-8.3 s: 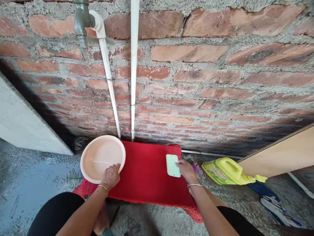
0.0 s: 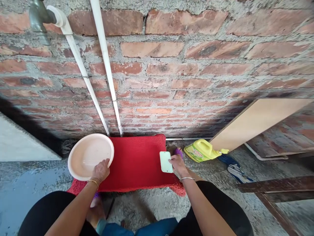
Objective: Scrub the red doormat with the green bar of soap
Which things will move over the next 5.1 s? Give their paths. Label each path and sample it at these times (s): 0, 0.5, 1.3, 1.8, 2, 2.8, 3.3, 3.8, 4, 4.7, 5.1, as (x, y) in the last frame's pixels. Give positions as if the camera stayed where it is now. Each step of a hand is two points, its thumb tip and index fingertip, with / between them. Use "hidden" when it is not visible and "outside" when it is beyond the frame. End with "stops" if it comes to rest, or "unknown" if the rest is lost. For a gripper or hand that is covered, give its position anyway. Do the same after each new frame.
pale green bar of soap: (145, 166) (140, 172) (116, 165) (150, 164) (153, 159) (122, 140) (166, 140) (118, 147) (134, 145) (151, 153) (148, 156)
left hand: (105, 167)/(108, 161) (105, 167)/(108, 161) (106, 167)/(109, 162) (105, 167)/(109, 161) (106, 167)/(109, 161) (104, 169)/(108, 161) (104, 168)/(108, 161) (105, 167)/(108, 160) (105, 167)/(109, 160) (110, 167)/(109, 160) (98, 154)/(98, 147)

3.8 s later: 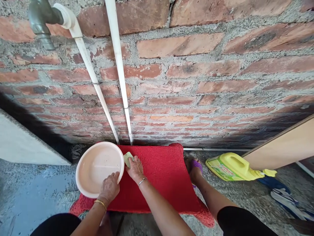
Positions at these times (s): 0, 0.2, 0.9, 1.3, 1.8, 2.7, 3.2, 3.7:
pale green bar of soap: (129, 159) (146, 157) (168, 169) (164, 173) (164, 174) (159, 179) (132, 176) (158, 175)
left hand: (114, 182)/(118, 172) (114, 182)/(118, 173) (120, 183)/(119, 173) (107, 166)/(106, 158) (104, 170)/(106, 161) (110, 174)/(114, 164) (106, 181)/(110, 179) (102, 177)/(105, 172)
right hand: (127, 167)/(129, 160) (146, 165)/(146, 157) (164, 172)/(168, 168) (160, 178)/(164, 172) (159, 179)/(163, 173) (153, 186)/(158, 178) (130, 183)/(131, 176) (151, 180)/(157, 175)

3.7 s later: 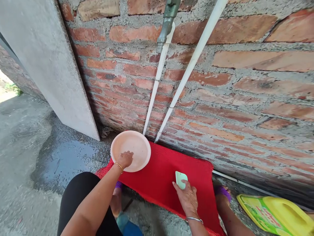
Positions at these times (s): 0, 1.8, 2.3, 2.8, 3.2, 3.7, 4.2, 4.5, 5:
pale green bar of soap: (182, 180) (181, 188) (194, 198) (210, 210) (226, 222) (228, 222) (160, 195) (205, 218) (139, 187)
left hand: (131, 158)/(132, 156) (142, 166)/(143, 159) (142, 167)/(143, 159) (139, 173)/(139, 164) (139, 176)/(139, 165) (140, 178)/(140, 166) (140, 176)/(140, 166) (141, 175)/(140, 168) (135, 170)/(139, 168)
right hand: (174, 180)/(179, 179) (177, 193)/(180, 189) unknown

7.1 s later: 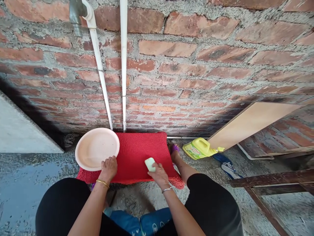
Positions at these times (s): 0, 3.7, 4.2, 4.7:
pale green bar of soap: (151, 165) hidden hidden (142, 151)

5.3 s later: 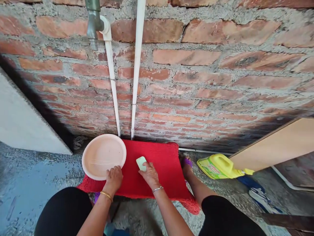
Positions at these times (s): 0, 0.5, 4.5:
pale green bar of soap: (142, 164) (141, 169) (136, 184)
right hand: (141, 171)/(142, 166) (140, 178)/(141, 172) (139, 197)/(137, 188)

